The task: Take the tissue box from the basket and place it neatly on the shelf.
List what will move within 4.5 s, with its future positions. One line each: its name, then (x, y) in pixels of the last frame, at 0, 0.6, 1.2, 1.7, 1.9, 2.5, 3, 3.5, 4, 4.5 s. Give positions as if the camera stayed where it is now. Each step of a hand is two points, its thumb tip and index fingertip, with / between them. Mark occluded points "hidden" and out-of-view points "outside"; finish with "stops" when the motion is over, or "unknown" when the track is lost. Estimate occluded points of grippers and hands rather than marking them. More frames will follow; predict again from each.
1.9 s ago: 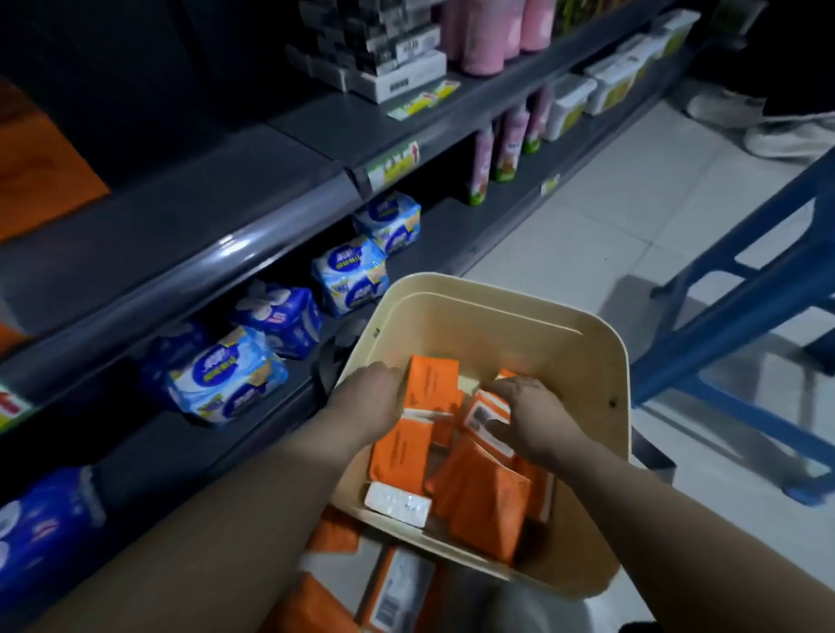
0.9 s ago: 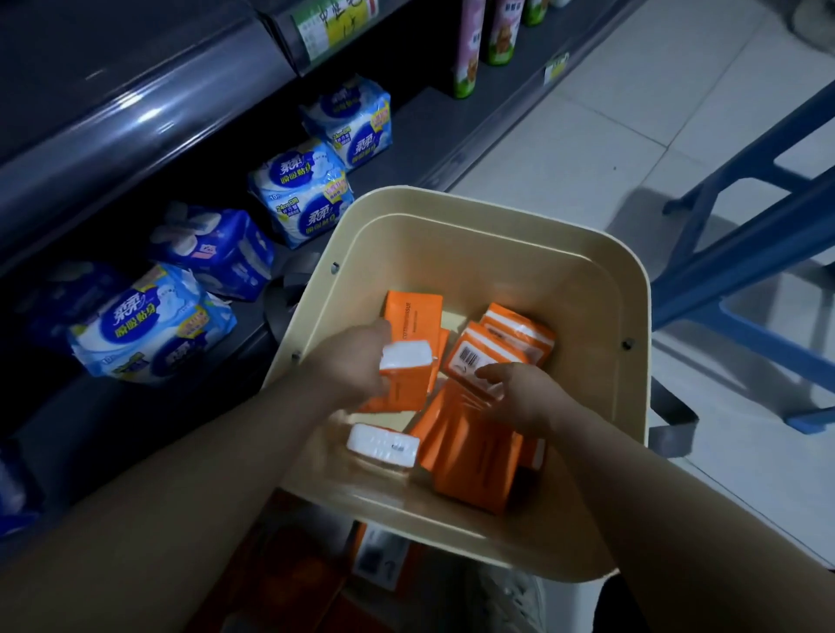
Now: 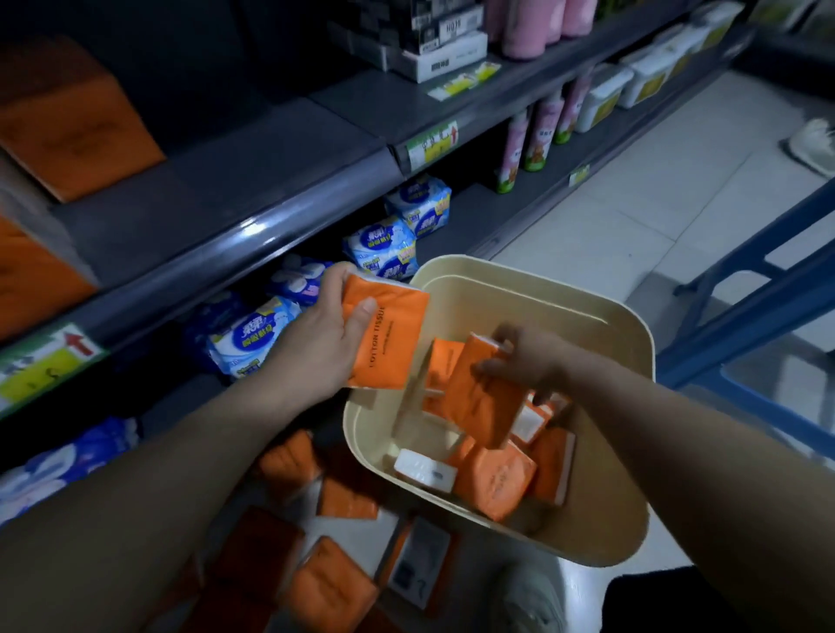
orange tissue pack: (384, 333) (146, 190) (101, 132) (106, 150) (105, 149) (87, 118) stops
orange tissue pack: (485, 390) (341, 170) (246, 98) (225, 99) (198, 94) (99, 162) (88, 165) (104, 139) stops
left hand: (372, 297)/(360, 274) (125, 199)/(102, 164) (69, 132)/(30, 89) (55, 143)/(16, 103) (49, 134)/(4, 89) outside outside (59, 194)/(50, 178) (429, 317)/(415, 302) (448, 358)/(437, 352)
right hand: (475, 368)/(489, 344) (348, 169)/(367, 130) (232, 85)/(261, 41) (207, 88)/(232, 46) (184, 91)/(181, 37) (87, 163)/(35, 127) (72, 157)/(4, 96) (225, 198)/(190, 139) (498, 330)/(485, 292) (520, 370)/(509, 351)

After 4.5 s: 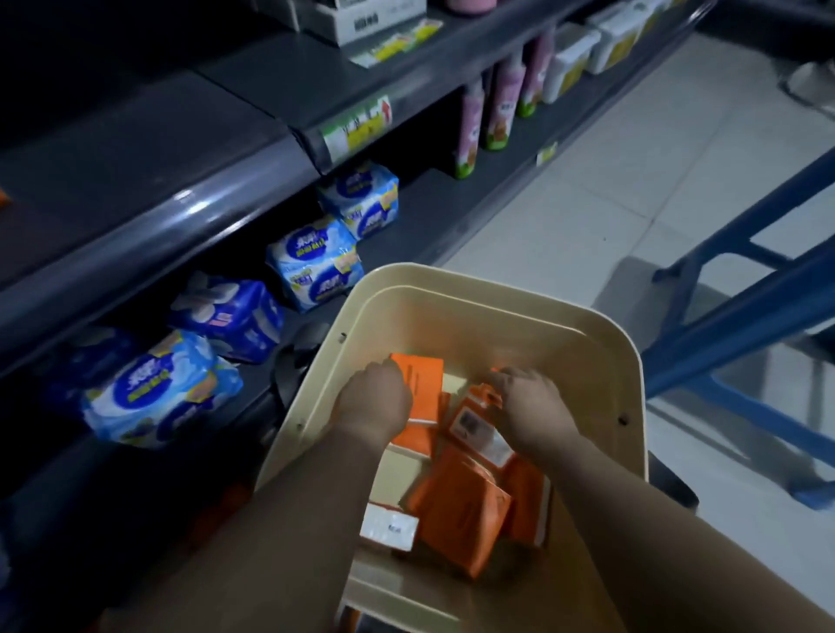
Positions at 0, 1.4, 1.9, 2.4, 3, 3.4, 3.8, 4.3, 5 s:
orange tissue pack: (417, 388) (397, 395) (332, 353) outside outside outside outside stops
orange tissue pack: (465, 512) (452, 513) (470, 439) (242, 207) outside outside outside outside outside
left hand: (402, 385)/(390, 377) (389, 409)/(366, 384) (320, 358)/(294, 332) outside outside outside outside outside outside
right hand: (486, 397)/(473, 372) (458, 506)/(462, 472) (467, 434)/(479, 386) (245, 199)/(277, 68) (3, 115)/outside outside outside outside outside

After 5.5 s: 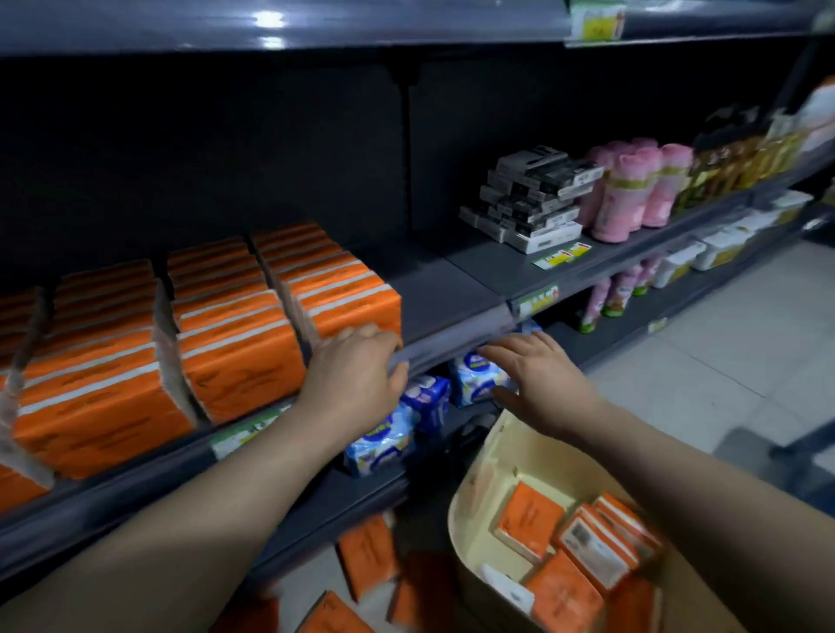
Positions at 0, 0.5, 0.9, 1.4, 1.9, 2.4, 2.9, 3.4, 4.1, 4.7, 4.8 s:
orange tissue pack: (530, 519) (530, 519) (530, 519) (540, 518) (538, 478) (523, 427) (428, 363) (337, 330) (324, 275) (377, 199) (376, 206)
orange tissue pack: (595, 548) (595, 548) (595, 548) (593, 543) (579, 560) (581, 482) (534, 379) (449, 323) (458, 286) (444, 238) (444, 234)
left hand: (404, 359)/(397, 347) (538, 468)/(529, 453) (527, 504)/(513, 496) (541, 526)/(519, 501) (538, 484)/(513, 457) (523, 434)/(497, 413) (427, 368)/(392, 352) (336, 331)/(291, 294) (321, 266)/(300, 246) (361, 200)/(353, 195) (359, 208)/(356, 203)
right hand: (490, 387)/(476, 345) (601, 495)/(586, 460) (607, 515)/(597, 494) (595, 529)/(608, 515) (581, 557)/(593, 527) (598, 484)/(584, 460) (564, 378)/(544, 355) (474, 319)/(472, 308) (460, 279)/(472, 264) (436, 240)/(448, 239) (435, 239)/(449, 233)

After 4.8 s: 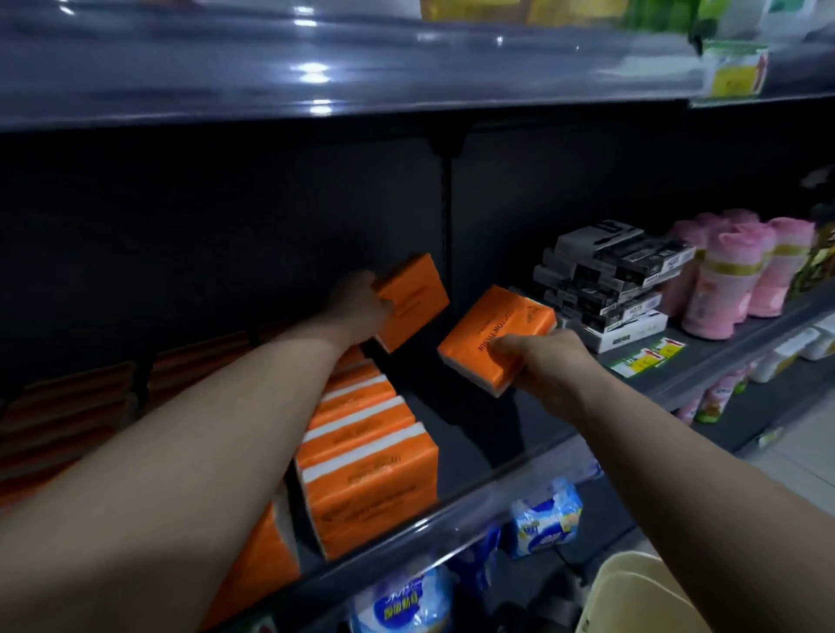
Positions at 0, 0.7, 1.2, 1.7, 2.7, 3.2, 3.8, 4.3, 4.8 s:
orange tissue pack: (410, 301) (385, 325) (378, 308) stops
orange tissue pack: (497, 338) (464, 337) (413, 332) (394, 339) (395, 328) stops
left hand: (388, 304)/(385, 296) (356, 307)/(354, 297) (347, 317)/(343, 319) (341, 329)/(340, 326) (365, 340)/(360, 339) (553, 508)/(539, 473) outside outside outside
right hand: (485, 347)/(502, 335) (467, 339)/(484, 331) (430, 323)/(411, 309) (412, 323)/(395, 305) (429, 332)/(410, 296) (639, 566)/(612, 491) outside outside outside

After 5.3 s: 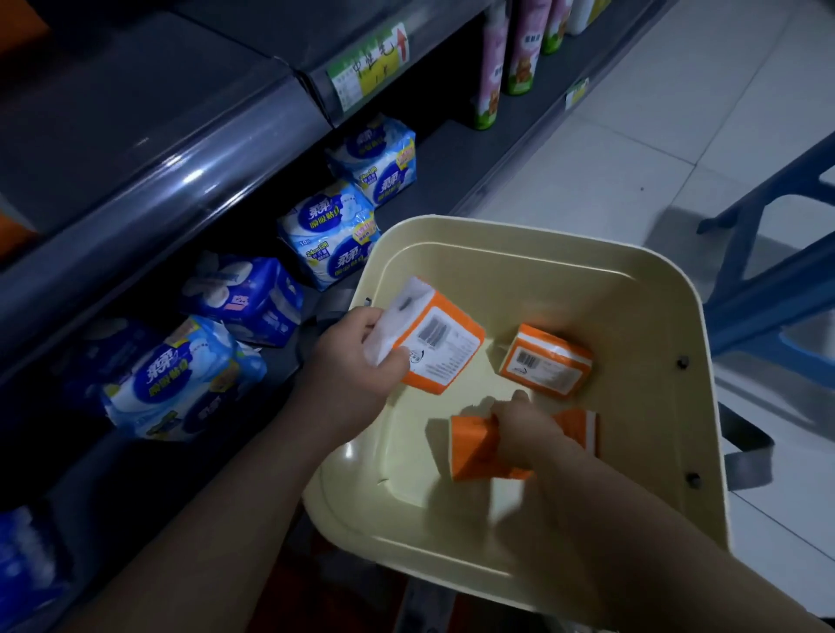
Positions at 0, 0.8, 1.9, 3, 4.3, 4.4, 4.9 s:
orange tissue pack: (428, 337) (111, 161) outside outside outside stops
orange tissue pack: (489, 448) (433, 94) outside outside outside outside outside
left hand: (406, 350)/(399, 328) (71, 157)/outside outside outside outside outside outside
right hand: (489, 448)/(487, 414) (468, 24)/(496, 49) outside outside outside outside outside

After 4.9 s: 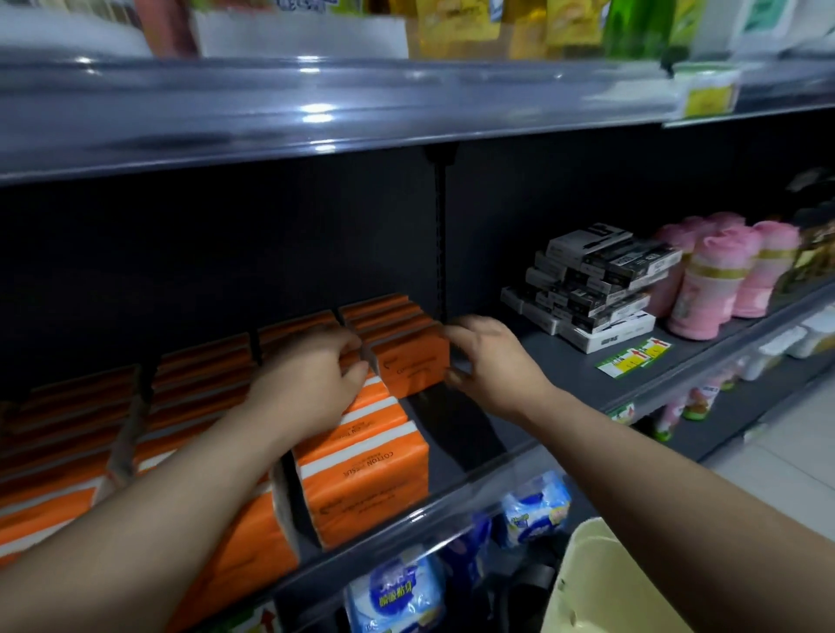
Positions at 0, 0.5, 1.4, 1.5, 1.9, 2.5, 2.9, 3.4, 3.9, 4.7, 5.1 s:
orange tissue pack: hidden outside outside outside outside outside outside (638, 613) (581, 525) (449, 367) (434, 376)
orange tissue pack: hidden outside outside outside outside outside outside outside (689, 476) (569, 371) (536, 357)
left hand: (368, 358)/(361, 335) (590, 496)/(579, 462) outside outside outside (632, 631)/(631, 632) outside/(633, 626) (568, 569)/(578, 514) (486, 426)/(508, 416) (438, 360)/(433, 328) (415, 371)/(424, 326)
right hand: (443, 370)/(431, 328) (681, 565)/(666, 503) outside outside outside outside outside outside/(772, 558) (673, 416)/(699, 398) (547, 372)/(583, 302) (514, 372)/(566, 293)

